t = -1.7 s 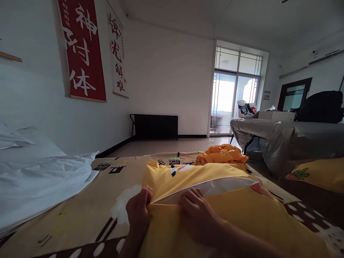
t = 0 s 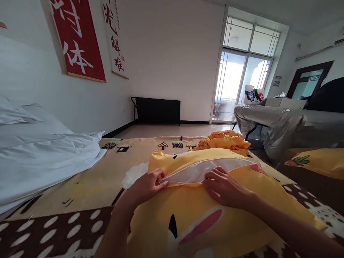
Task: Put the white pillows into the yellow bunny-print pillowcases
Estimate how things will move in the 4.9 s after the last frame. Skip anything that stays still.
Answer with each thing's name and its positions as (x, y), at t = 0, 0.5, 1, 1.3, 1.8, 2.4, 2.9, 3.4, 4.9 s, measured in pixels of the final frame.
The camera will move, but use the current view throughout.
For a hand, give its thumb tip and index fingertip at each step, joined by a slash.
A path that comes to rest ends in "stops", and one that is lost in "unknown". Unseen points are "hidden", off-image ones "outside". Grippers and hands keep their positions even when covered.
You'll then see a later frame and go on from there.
pillow in yellow bunny-print pillowcase: (210, 201) (211, 201) (212, 199) (213, 197) (215, 196) (214, 197) (212, 196) stops
left hand: (168, 182)/(164, 182) (156, 186)/(157, 186) (156, 165)/(158, 165) (156, 168)/(157, 167) (160, 170)/(164, 169) (163, 171)/(163, 175) (160, 174)/(165, 172) (174, 177)/(173, 184) (179, 184)/(171, 188)
right hand: (208, 187)/(207, 188) (191, 179)/(189, 179) (192, 166)/(188, 165) (177, 177)/(171, 176) (170, 171)/(168, 175) (170, 175)/(170, 180) (180, 174)/(181, 181) (178, 176)/(179, 182) (216, 169)/(214, 174)

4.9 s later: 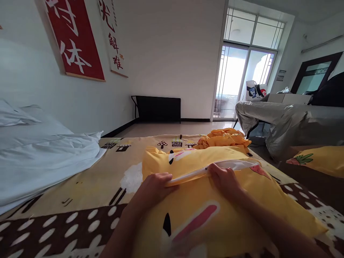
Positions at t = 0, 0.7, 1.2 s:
pillow in yellow bunny-print pillowcase: (207, 197) (198, 188) (210, 176)
left hand: (173, 186)/(165, 190) (148, 178)/(143, 185) (206, 171)/(210, 171)
right hand: (212, 170)/(211, 175) (203, 170)/(203, 177) (214, 169)/(214, 177)

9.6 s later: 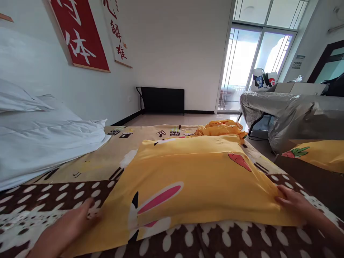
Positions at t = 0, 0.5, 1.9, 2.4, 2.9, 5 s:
pillow in yellow bunny-print pillowcase: (191, 181) (190, 176) (192, 184) (190, 177) (188, 188) (192, 162)
left hand: (101, 204)/(100, 195) (171, 158)/(170, 150) (157, 147)/(155, 150) (131, 161)/(131, 172) (118, 178)/(119, 182) (183, 168)/(184, 156)
right hand: (272, 193)/(269, 188) (208, 156)/(207, 148) (222, 147)/(221, 148) (248, 158)/(245, 162) (257, 166)/(254, 165) (199, 163)/(194, 147)

